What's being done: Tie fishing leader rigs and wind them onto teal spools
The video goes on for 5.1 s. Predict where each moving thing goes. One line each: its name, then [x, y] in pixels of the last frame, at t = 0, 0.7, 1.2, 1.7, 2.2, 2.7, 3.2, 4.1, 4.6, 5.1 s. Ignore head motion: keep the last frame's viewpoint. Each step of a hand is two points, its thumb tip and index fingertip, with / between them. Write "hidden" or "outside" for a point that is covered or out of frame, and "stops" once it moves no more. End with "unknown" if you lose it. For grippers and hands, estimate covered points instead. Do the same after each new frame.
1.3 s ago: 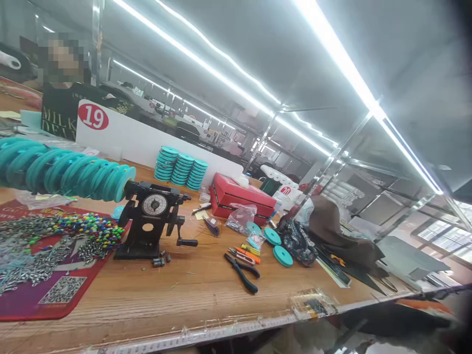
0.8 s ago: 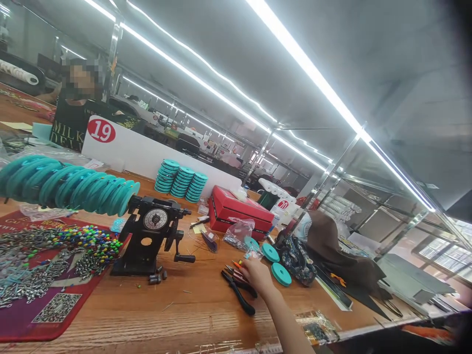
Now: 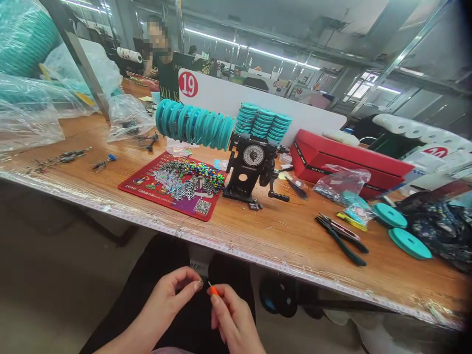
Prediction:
orange-handled pick tool: [215, 293] [216, 289] [209, 291] [205, 292] [204, 295] [211, 295] [214, 288] stops
thin fishing leader rig: [201, 282] [202, 293] [199, 280] [196, 281] [196, 286] [203, 288] [205, 275] [207, 283] [207, 281] [205, 279]
left hand: [203, 283]/[202, 291] [204, 292]/[205, 301] [201, 280]/[201, 288] [196, 281]/[196, 292] [196, 282]/[196, 292] [203, 282]/[202, 291] [201, 276]/[201, 286] [207, 280]/[206, 288] stops
right hand: [213, 295]/[206, 301] [208, 288]/[205, 295] [211, 294]/[204, 283] [204, 297]/[198, 285] [206, 304]/[198, 293] [213, 306]/[204, 292] [213, 293]/[205, 278] [213, 291]/[206, 296] [211, 291]/[204, 291] [209, 291]/[202, 293]

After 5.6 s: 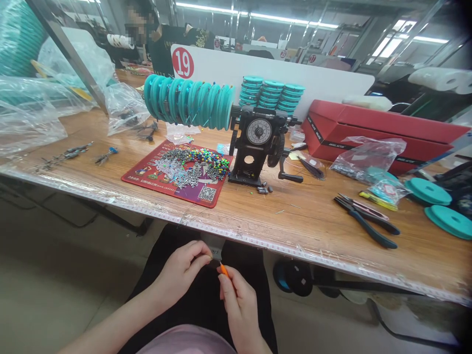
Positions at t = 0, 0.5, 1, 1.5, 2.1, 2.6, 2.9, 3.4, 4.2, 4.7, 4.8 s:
orange-handled pick tool: [225, 272] [221, 273] [219, 278] [216, 275] [215, 279] [212, 278] [211, 279] [212, 281] [212, 286] stops
thin fishing leader rig: [212, 258] [205, 256] [210, 266] [209, 264] [208, 268] [205, 268] [204, 268] [205, 271] [204, 276] stops
left hand: [210, 256]/[211, 265] [203, 260]/[213, 253] [207, 265]/[210, 272] [204, 264]/[207, 273] [203, 269]/[205, 276] [201, 268]/[202, 274] [200, 268]/[202, 275] [201, 272]/[202, 278] [202, 275]/[202, 280] [200, 279]/[199, 282] [201, 278]/[200, 283]
right hand: [224, 276]/[216, 272] [219, 278]/[214, 265] [217, 283]/[211, 270] [215, 280]/[209, 268] [215, 282]/[208, 272] [212, 282]/[205, 269] [213, 282]/[206, 272] [213, 283]/[206, 273] [214, 286]/[205, 281] [212, 290]/[205, 285] [213, 290]/[205, 287]

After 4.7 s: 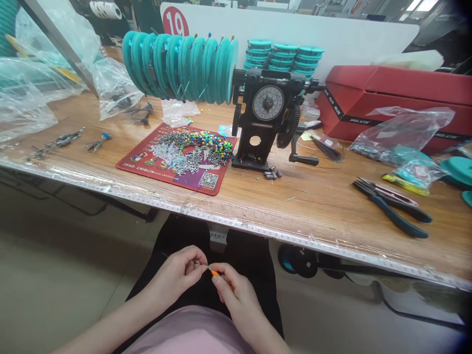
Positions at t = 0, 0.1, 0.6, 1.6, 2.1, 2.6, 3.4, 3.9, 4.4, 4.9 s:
orange-handled pick tool: [216, 274] [218, 277] [220, 281] [226, 275] [224, 275] [226, 277] [230, 276] [228, 276] [224, 275] [232, 272]
thin fishing leader rig: [207, 266] [207, 267] [207, 275] [212, 269] [213, 270] [215, 269] [217, 270] stops
left hand: [204, 267]/[203, 270] [205, 266]/[204, 271] [209, 273]/[203, 277] [212, 268]/[210, 274] [210, 273]/[211, 277] [210, 272]/[214, 277] [211, 269]/[214, 274] [213, 270]/[215, 275] [212, 271]/[217, 284] [214, 270]/[212, 279]
right hand: [216, 278]/[209, 273] [217, 279]/[210, 275] [219, 283]/[211, 280] [220, 276]/[214, 268] [222, 276]/[216, 278] [226, 275]/[219, 279] [224, 276]/[220, 277] [226, 276]/[221, 280] stops

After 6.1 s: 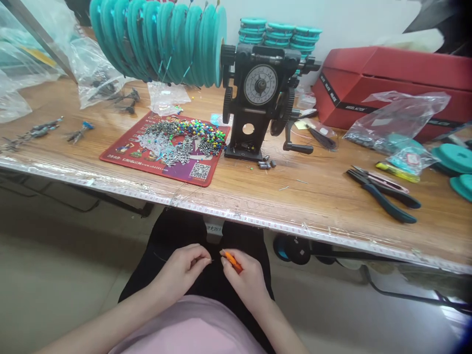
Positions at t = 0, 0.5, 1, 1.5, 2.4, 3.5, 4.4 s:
orange-handled pick tool: [232, 261] [227, 267] [227, 267] [227, 263] [241, 266] [373, 204] [373, 204]
dark blue-handled pliers: [381, 193] [381, 193] [381, 193] [381, 193] [381, 193] [385, 182] [262, 277]
thin fishing leader rig: [212, 260] [214, 261] [216, 262] [216, 261] [222, 262] [232, 260] [234, 260]
left hand: [210, 258]/[211, 269] [211, 262]/[213, 274] [211, 263]/[216, 275] [211, 261]/[215, 271] [217, 264]/[219, 272] [231, 261]/[230, 270] [233, 261]/[232, 268]
right hand: [229, 262]/[221, 258] [226, 269]/[217, 270] [227, 271]/[224, 278] [226, 268]/[219, 264] [238, 269]/[231, 269] [384, 191]/[383, 191] [255, 285]/[248, 289]

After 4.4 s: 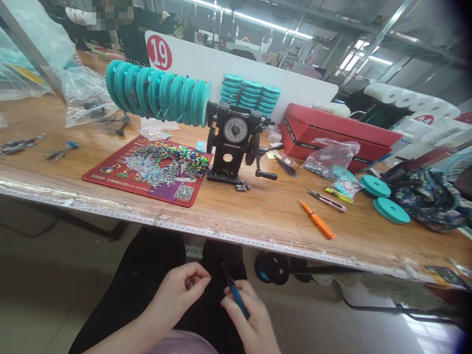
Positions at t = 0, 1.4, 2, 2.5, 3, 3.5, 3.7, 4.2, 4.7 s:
dark blue-handled pliers: [235, 292] [223, 299] [217, 303] [216, 299] [220, 298] [222, 294] [220, 295] [218, 295] [205, 300]
thin fishing leader rig: [211, 278] [211, 280] [205, 280] [207, 277] [209, 276] [197, 281] [197, 273] [191, 286] [188, 268]
left hand: [210, 279]/[209, 287] [207, 279]/[210, 293] [204, 280]/[207, 292] [204, 275]/[207, 286] [206, 278]/[211, 279] [175, 292]/[171, 306] [166, 268]/[167, 285] [162, 272]/[157, 290] [173, 275]/[185, 263]
right hand: [229, 300]/[222, 307] [217, 305]/[216, 325] [211, 305]/[212, 329] [213, 303]/[213, 331] [214, 300]/[213, 326] [217, 294]/[217, 319] [213, 293]/[212, 318] [214, 294]/[214, 320] [199, 303]/[201, 326]

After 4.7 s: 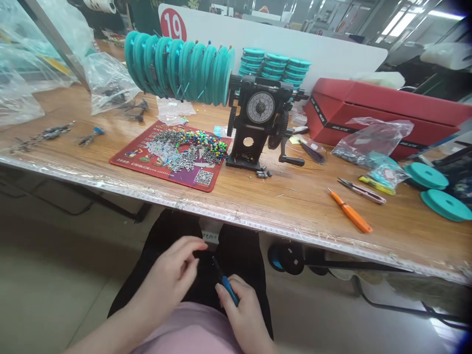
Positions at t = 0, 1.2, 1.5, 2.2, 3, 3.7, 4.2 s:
dark blue-handled pliers: [226, 282] [244, 278] [235, 283] [227, 287] [228, 287] [229, 282] [238, 289]
thin fishing leader rig: [209, 251] [209, 264] [212, 265] [215, 267] [218, 268] stops
left hand: [196, 257]/[206, 247] [204, 263]/[206, 271] [208, 267]/[211, 276] [214, 267]/[215, 278] [215, 269]/[217, 282] [217, 263]/[219, 271] [216, 264]/[218, 272]
right hand: [220, 284]/[223, 305] [240, 274]/[236, 289] [235, 288]/[228, 284] [224, 292]/[220, 294] [223, 290]/[222, 314] [225, 284]/[221, 305] [242, 294]/[236, 293]

